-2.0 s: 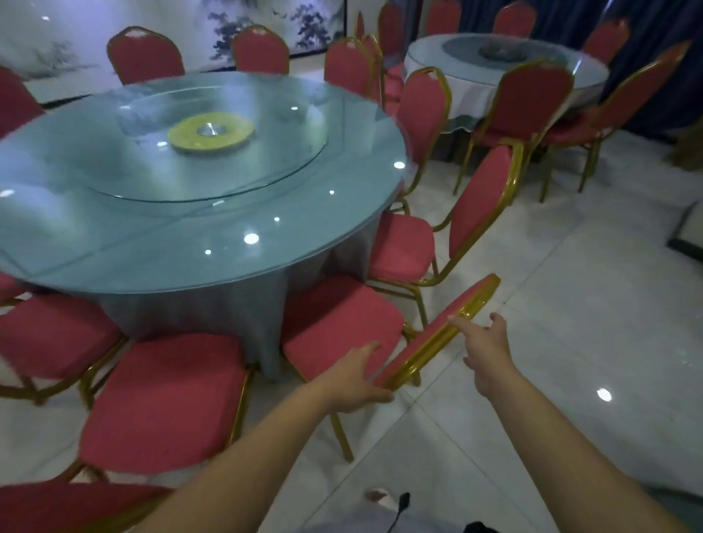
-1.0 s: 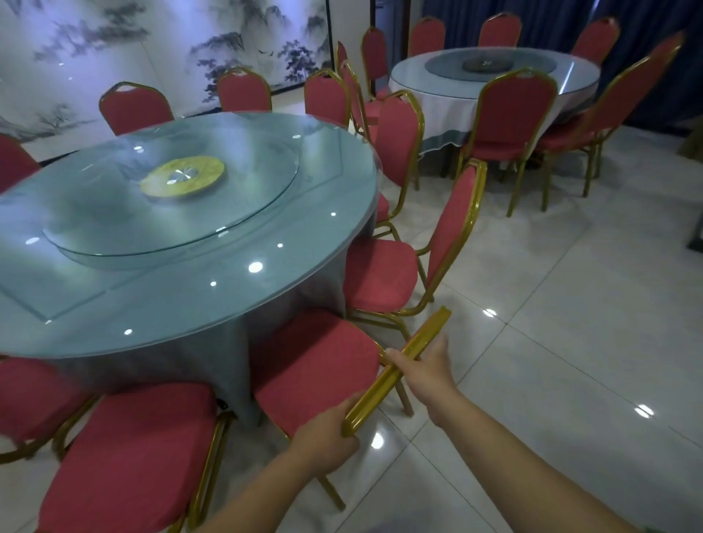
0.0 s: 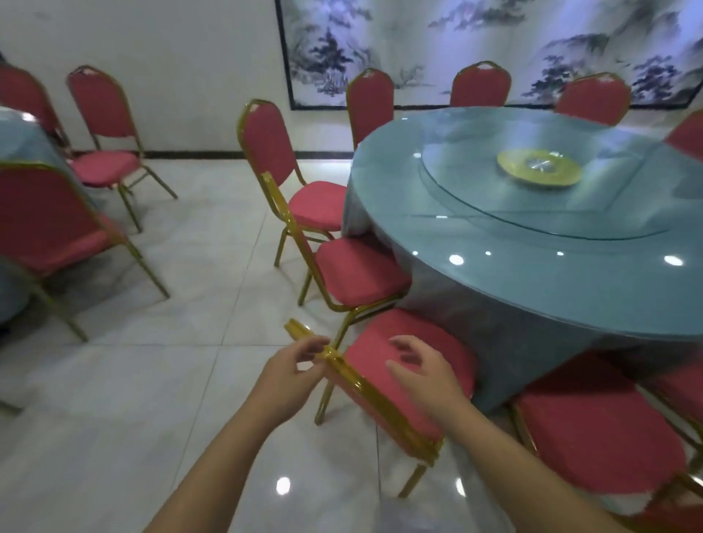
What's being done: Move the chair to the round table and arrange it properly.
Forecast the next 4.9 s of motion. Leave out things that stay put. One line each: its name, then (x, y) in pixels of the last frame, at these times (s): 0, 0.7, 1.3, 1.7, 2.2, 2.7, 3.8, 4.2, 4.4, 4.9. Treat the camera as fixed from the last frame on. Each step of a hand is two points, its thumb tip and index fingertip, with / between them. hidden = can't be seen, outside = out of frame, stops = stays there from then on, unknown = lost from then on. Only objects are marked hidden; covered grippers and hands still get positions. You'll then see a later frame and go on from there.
red banquet chair with gold frame: (341, 264) (337, 259) (342, 264) (345, 274) (325, 279) (321, 274) (334, 291) stops
red banquet chair with gold frame: (291, 176) (291, 176) (291, 176) (291, 176) (291, 176) (291, 176) (291, 176) (291, 176) (293, 174) (308, 187)
left hand: (327, 361)/(335, 340) (214, 265)/(221, 257) (268, 176)/(266, 184) (268, 177)/(266, 172) (230, 184)/(232, 179) (229, 175)/(227, 170) (217, 157)/(219, 161) (240, 107)/(237, 108) (248, 100)/(246, 105) (264, 102)/(270, 102)
right hand: (387, 365)/(385, 343) (271, 234)/(287, 223) (280, 217)/(283, 213) (277, 219)/(278, 217) (237, 227)/(241, 219) (232, 217)/(232, 213) (234, 151)/(246, 152) (245, 128)/(259, 135) (231, 117)/(253, 122) (245, 125)/(261, 116)

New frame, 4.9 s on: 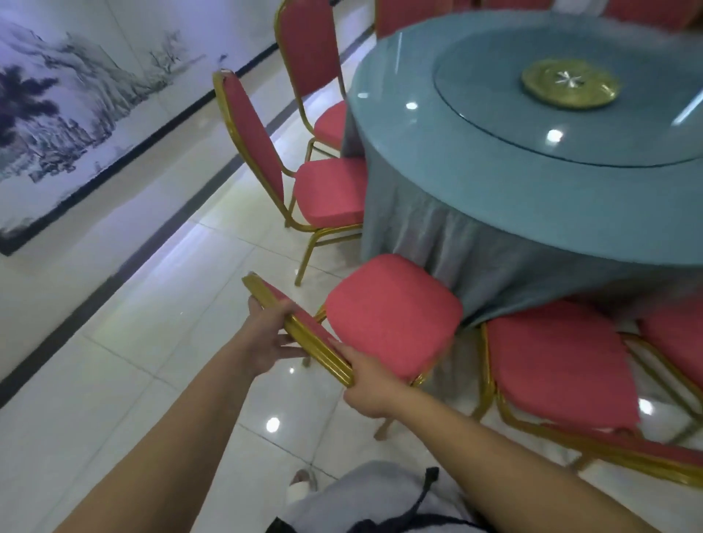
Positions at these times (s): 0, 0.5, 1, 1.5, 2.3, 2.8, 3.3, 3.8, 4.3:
red banquet chair with gold frame: (362, 324) (388, 292) (403, 289) (403, 289) (403, 289) (403, 289) hidden hidden hidden
left hand: (305, 306)/(275, 290) (336, 255)/(319, 264) (232, 192)/(236, 192) (190, 137)/(194, 143) (224, 60)/(230, 65) (221, 34)/(225, 34) outside outside outside
right hand: (348, 394)/(327, 337) (382, 332)/(380, 321) (285, 194)/(296, 187) (205, 142)/(228, 133) (229, 74)/(243, 75) (255, 32)/(262, 32) outside outside outside

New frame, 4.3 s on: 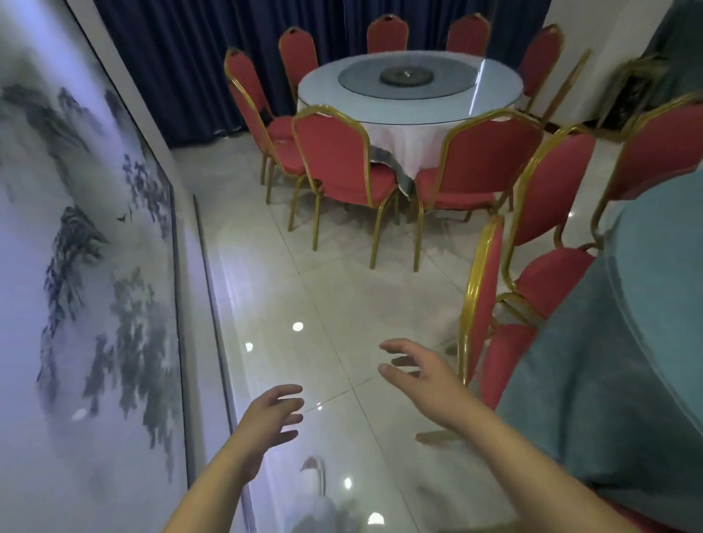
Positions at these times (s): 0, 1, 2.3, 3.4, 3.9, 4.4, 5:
red banquet chair with gold frame: (341, 163) (341, 163) (341, 163) (356, 154) (353, 157) (365, 160) (365, 160)
left hand: (297, 403)/(304, 392) (394, 156)/(398, 155) (479, 130)/(489, 126) (352, 105)/(326, 110) (361, 106)/(341, 97) (385, 101)/(379, 90) (485, 94)/(487, 91)
right hand: (379, 363)/(378, 345) (440, 142)/(443, 138) (515, 111)/(530, 114) (384, 116)/(377, 116) (365, 130)/(361, 130) (418, 107)/(416, 110) (510, 91)/(506, 95)

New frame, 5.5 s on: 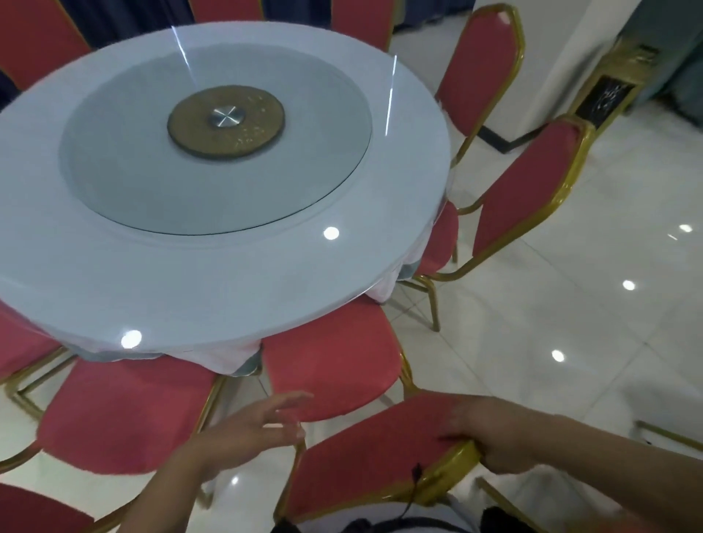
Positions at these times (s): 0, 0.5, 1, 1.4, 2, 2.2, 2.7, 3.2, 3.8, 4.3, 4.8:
red banquet chair with gold frame: (351, 396) (346, 368) (347, 383) (348, 397) (358, 437) (360, 427) stops
red banquet chair with gold frame: (500, 209) (500, 209) (500, 209) (500, 209) (500, 209) (500, 209) (523, 190) (550, 181) (587, 204) (595, 201) (638, 147)
left hand: (311, 430)/(317, 393) (342, 418)/(348, 381) (373, 421)/(312, 480) (429, 482)/(403, 495) outside (453, 397)/(414, 387) (578, 226)/(540, 207) (580, 214)/(588, 208) (629, 252)/(611, 234) (642, 232)/(627, 219) (653, 121)/(624, 125)
right hand: (470, 446)/(436, 445) (439, 372)/(405, 370) (472, 405)/(414, 395) (507, 460)/(440, 450) (565, 509)/(486, 493) (524, 340)/(490, 330) (579, 174)/(554, 168) (597, 150)/(606, 148) (640, 172)/(634, 178) (631, 165)/(614, 169) (587, 73)/(572, 68)

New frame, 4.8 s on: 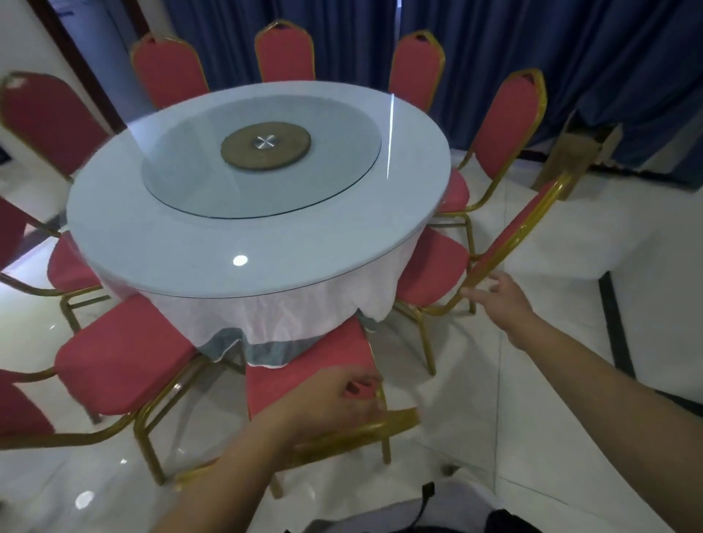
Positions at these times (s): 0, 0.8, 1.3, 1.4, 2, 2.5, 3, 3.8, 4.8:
red banquet chair with gold frame: (308, 396) (352, 384) (335, 392) (332, 390) (329, 394) (320, 387) (320, 387) hidden hidden
red banquet chair with gold frame: (467, 253) (484, 245) (514, 256) (517, 256) (537, 251) (537, 251) hidden hidden hidden
left hand: (384, 399)/(384, 374) (448, 410)/(434, 387) (415, 413)/(412, 405) (417, 408)/(408, 408) (436, 398)/(433, 388) outside outside unknown
right hand: (459, 287)/(479, 275) (524, 208)/(522, 215) (576, 228)/(584, 220) unknown

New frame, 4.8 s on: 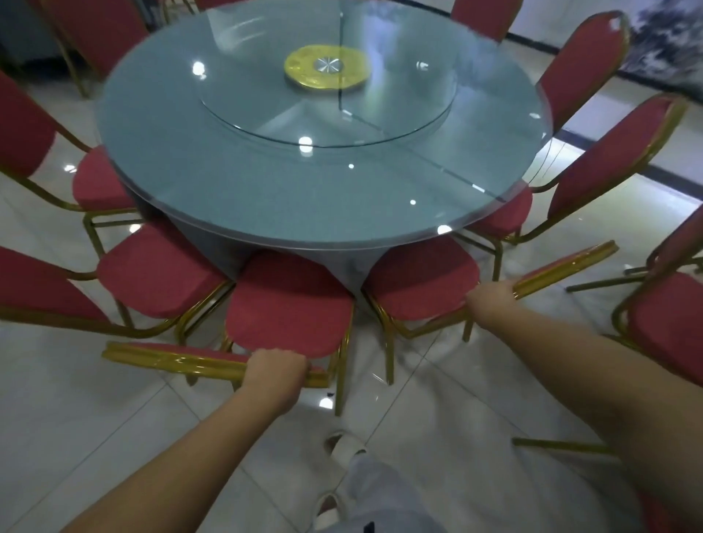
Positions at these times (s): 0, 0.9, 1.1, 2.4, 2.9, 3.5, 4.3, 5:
red banquet chair with gold frame: (456, 284) (483, 294) (483, 292) hidden hidden hidden hidden hidden
left hand: (285, 370)/(299, 369) (284, 370)/(303, 366) (283, 372)/(300, 369) outside outside outside outside outside
right hand: (482, 323)/(485, 305) (549, 332)/(545, 324) (530, 340)/(529, 324) outside outside outside outside outside

